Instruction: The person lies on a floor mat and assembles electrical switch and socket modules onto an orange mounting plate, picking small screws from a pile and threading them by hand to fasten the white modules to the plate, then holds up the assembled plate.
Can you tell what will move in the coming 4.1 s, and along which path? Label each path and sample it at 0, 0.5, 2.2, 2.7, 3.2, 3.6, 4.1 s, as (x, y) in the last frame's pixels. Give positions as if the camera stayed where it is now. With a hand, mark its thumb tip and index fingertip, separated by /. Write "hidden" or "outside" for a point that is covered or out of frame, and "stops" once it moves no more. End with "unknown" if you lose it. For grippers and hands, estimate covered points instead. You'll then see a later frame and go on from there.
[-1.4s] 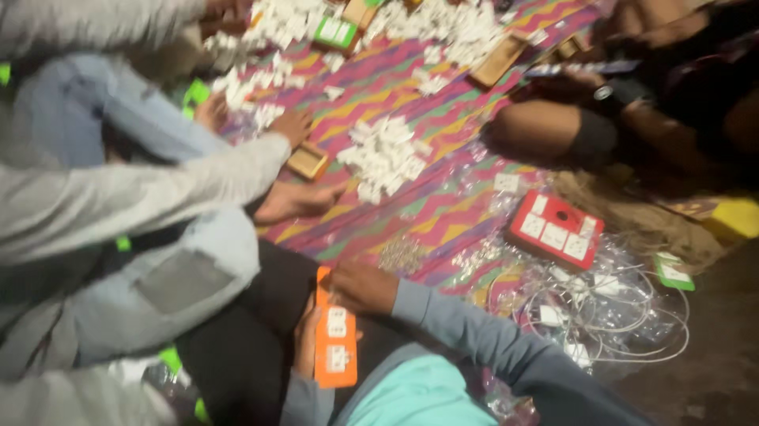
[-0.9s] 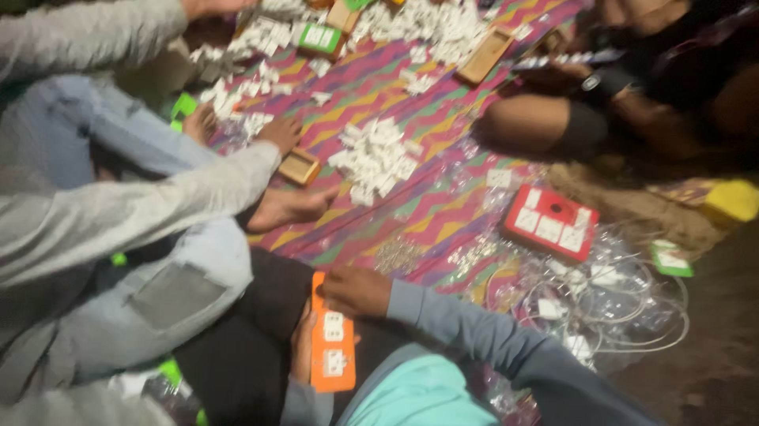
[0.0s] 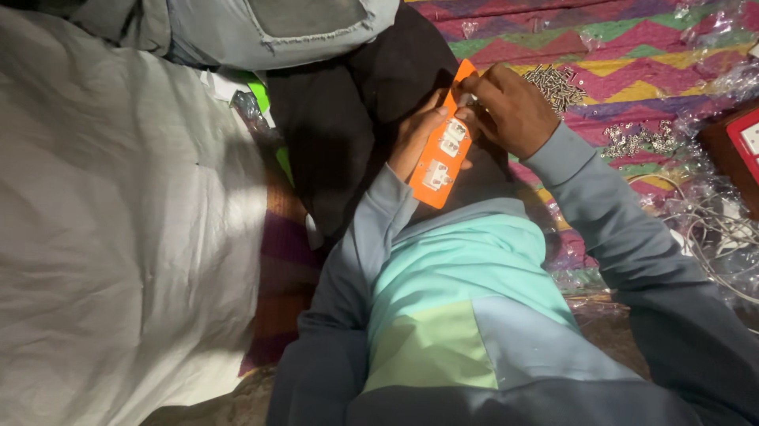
orange switch plate with white modules: (447, 140) (437, 140) (438, 138) (453, 140) (452, 131) (427, 146) (429, 169)
left hand: (441, 108)/(461, 95) (421, 110)/(447, 107) (423, 113)/(451, 99) (430, 132)/(458, 118) (426, 116)/(464, 103) (418, 165)/(433, 116) (435, 186)/(469, 141)
right hand: (461, 115)/(467, 93) (454, 119)/(456, 93) (469, 96)/(476, 70) unknown

